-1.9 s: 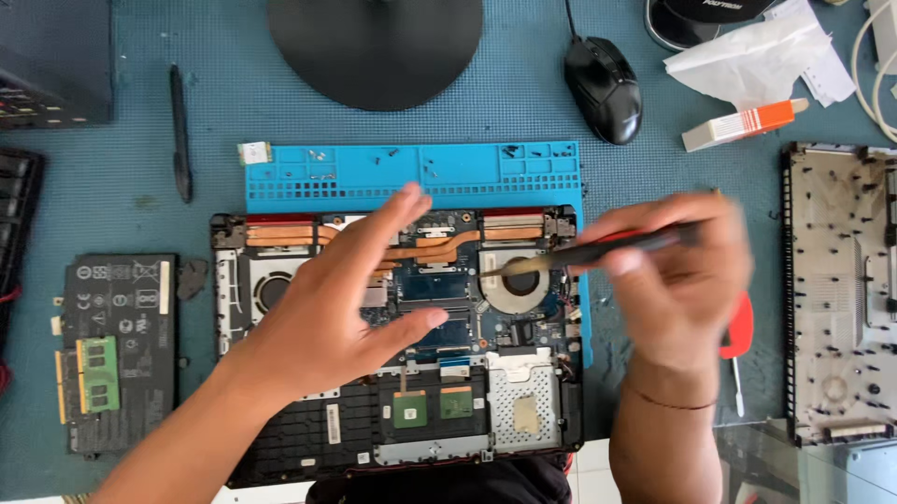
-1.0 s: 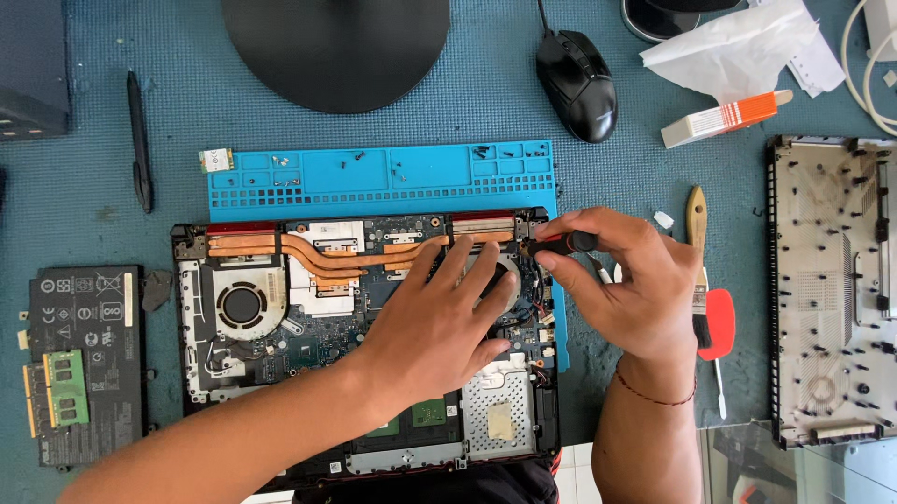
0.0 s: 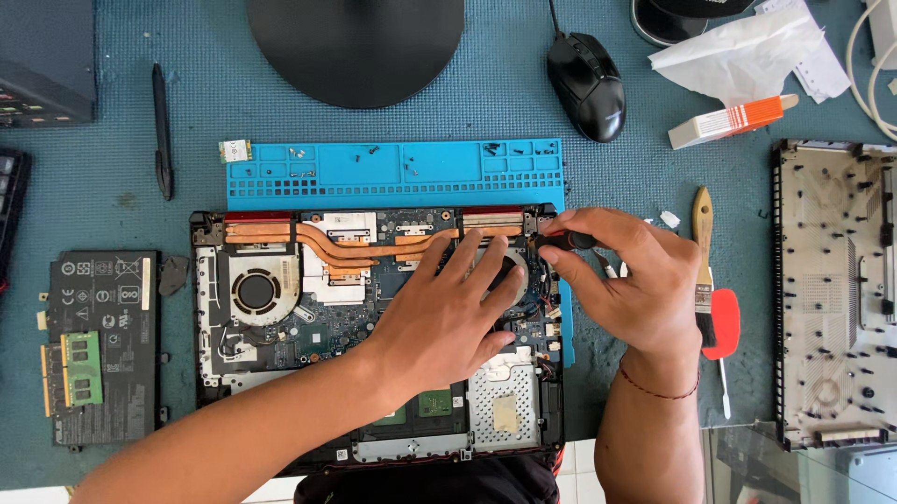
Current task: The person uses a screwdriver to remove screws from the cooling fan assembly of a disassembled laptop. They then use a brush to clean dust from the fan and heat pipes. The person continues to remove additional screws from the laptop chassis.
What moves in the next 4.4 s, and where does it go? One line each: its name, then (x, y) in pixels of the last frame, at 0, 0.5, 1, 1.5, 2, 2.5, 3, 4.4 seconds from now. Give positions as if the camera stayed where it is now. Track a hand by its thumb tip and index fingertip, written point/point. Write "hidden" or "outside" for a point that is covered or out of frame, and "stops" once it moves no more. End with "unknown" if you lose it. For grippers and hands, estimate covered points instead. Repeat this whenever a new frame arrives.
right hand: (541, 246)/(568, 219) (538, 248)/(563, 220) (531, 249)/(553, 222) (551, 244)/(545, 204) (565, 243)/(558, 198) (572, 244)/(548, 204) (547, 242)/(543, 210) (562, 242)/(544, 211)

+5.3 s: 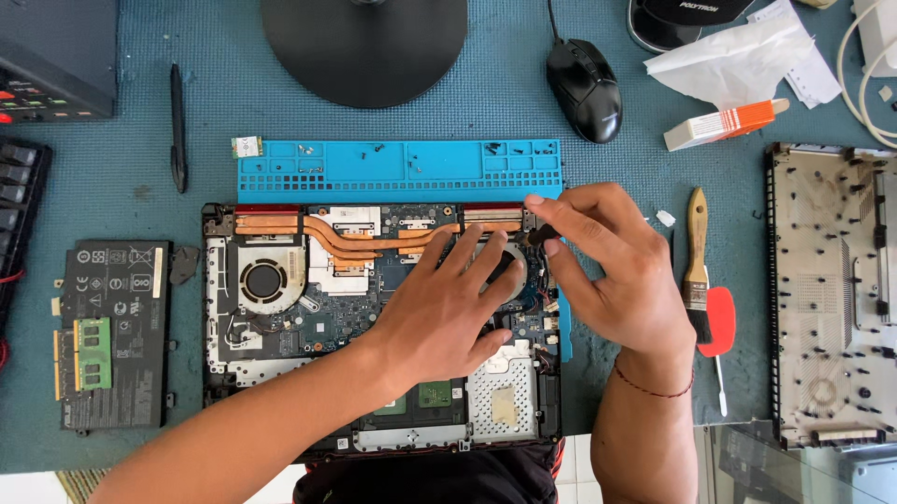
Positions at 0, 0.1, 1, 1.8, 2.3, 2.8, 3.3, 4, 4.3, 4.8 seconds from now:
right hand: (555, 235)/(538, 198) (548, 236)/(535, 202) (534, 230)/(536, 199) (547, 237)/(537, 198) (525, 237)/(535, 207) (531, 229)/(542, 204) (536, 232)/(537, 205) (533, 235)/(535, 201) (547, 232)/(541, 192) (533, 234)/(536, 199)

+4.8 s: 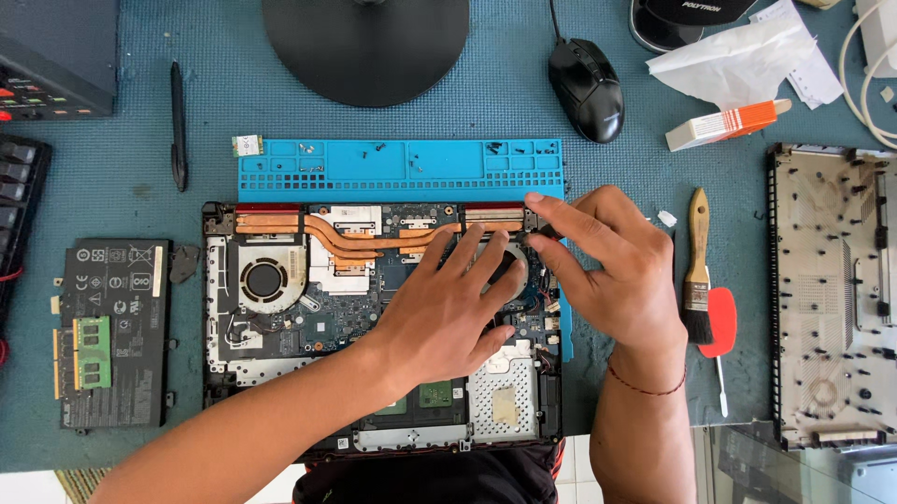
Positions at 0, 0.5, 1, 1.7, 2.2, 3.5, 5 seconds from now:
black and red screwdriver: (548, 231) (554, 231) (552, 229) (549, 231) (572, 218) (475, 179) (405, 317)
left hand: (514, 329)/(518, 266) (513, 329)/(518, 266) (514, 328)/(518, 265) (513, 330)/(518, 265) (507, 342)/(517, 270) (304, 279)/(313, 203) (273, 335)/(265, 316)
right hand: (535, 233)/(538, 199) (546, 230)/(542, 195) (555, 230)/(549, 189) (546, 233)/(543, 190) (565, 214)/(572, 181) (474, 183)/(492, 187) (428, 332)/(473, 326)

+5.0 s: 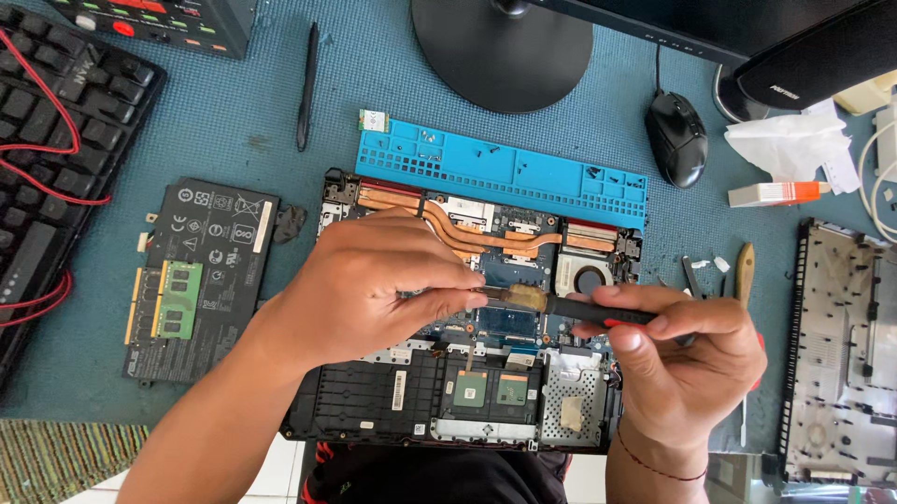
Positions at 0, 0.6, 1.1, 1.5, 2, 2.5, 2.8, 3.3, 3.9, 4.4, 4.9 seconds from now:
black and red screwdriver: (582, 311) (565, 327) (578, 325) (563, 300) (529, 289) (454, 278) (452, 278) (450, 280) (444, 281) (430, 288) hidden
left hand: (480, 307)/(477, 287) (470, 317)/(468, 303) (471, 310)/(468, 299) (463, 292)/(447, 293) (421, 303)/(434, 228) (405, 274)/(408, 216) stops
right hand: (621, 328)/(655, 329) (613, 354)/(649, 362) (633, 330)/(622, 314) (587, 316)/(633, 289) (523, 299)/(583, 261) (452, 289)/(460, 234) (449, 287)/(456, 235) (451, 287)/(458, 238) (444, 290)/(448, 246) (431, 303)/(422, 253) (419, 306)/(397, 272)

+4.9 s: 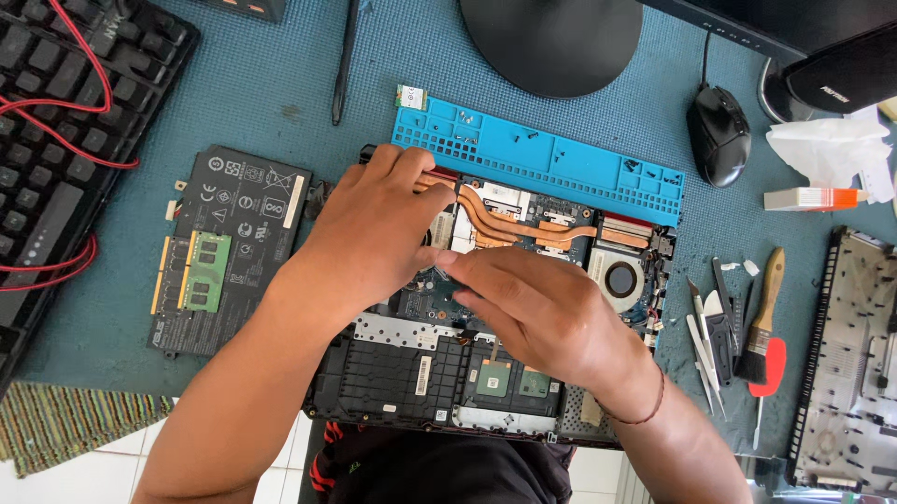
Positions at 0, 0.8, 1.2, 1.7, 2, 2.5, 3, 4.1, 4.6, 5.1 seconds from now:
right hand: (461, 294)/(446, 258) (459, 287)/(448, 257) (463, 283)/(448, 254) (457, 287)/(443, 256) (457, 286)/(441, 254) (465, 283)/(455, 238) (462, 280)/(457, 241) (472, 284)/(449, 246) (465, 289)/(438, 252) (478, 285)/(448, 245)

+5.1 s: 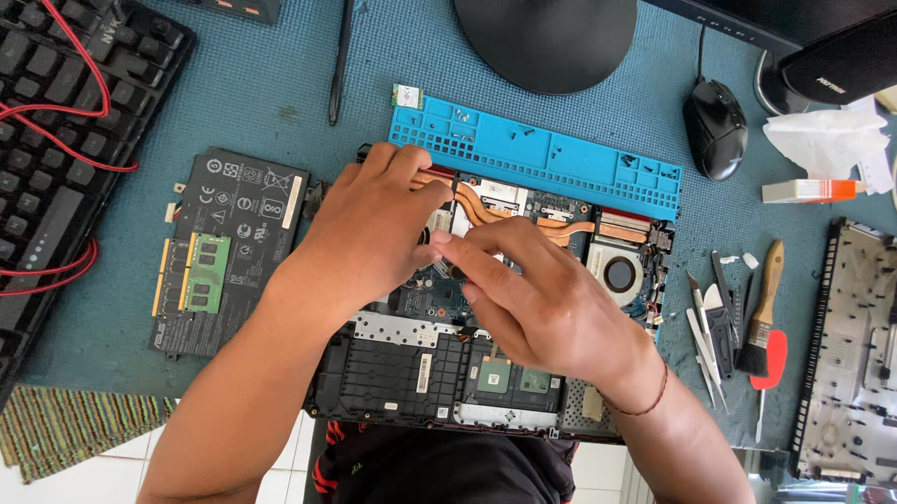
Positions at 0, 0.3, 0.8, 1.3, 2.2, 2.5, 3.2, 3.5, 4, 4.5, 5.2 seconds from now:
left hand: (432, 249)/(437, 200) (430, 251)/(438, 198) (431, 250)/(437, 197) (432, 251)/(436, 197) (439, 245)/(436, 198) (428, 252)/(436, 201) (425, 246)/(438, 192) (398, 213)/(414, 153) (390, 259)/(387, 193) (387, 247)/(386, 157) (425, 256)/(416, 200)
right hand: (474, 280)/(443, 240) (468, 272)/(447, 239) (459, 277)/(446, 243) (457, 277)/(448, 250) (459, 276)/(448, 244) (476, 279)/(445, 247) (478, 280)/(460, 241) (487, 281)/(462, 235) (479, 289)/(474, 224) (486, 282)/(470, 240) (465, 282)/(464, 241)

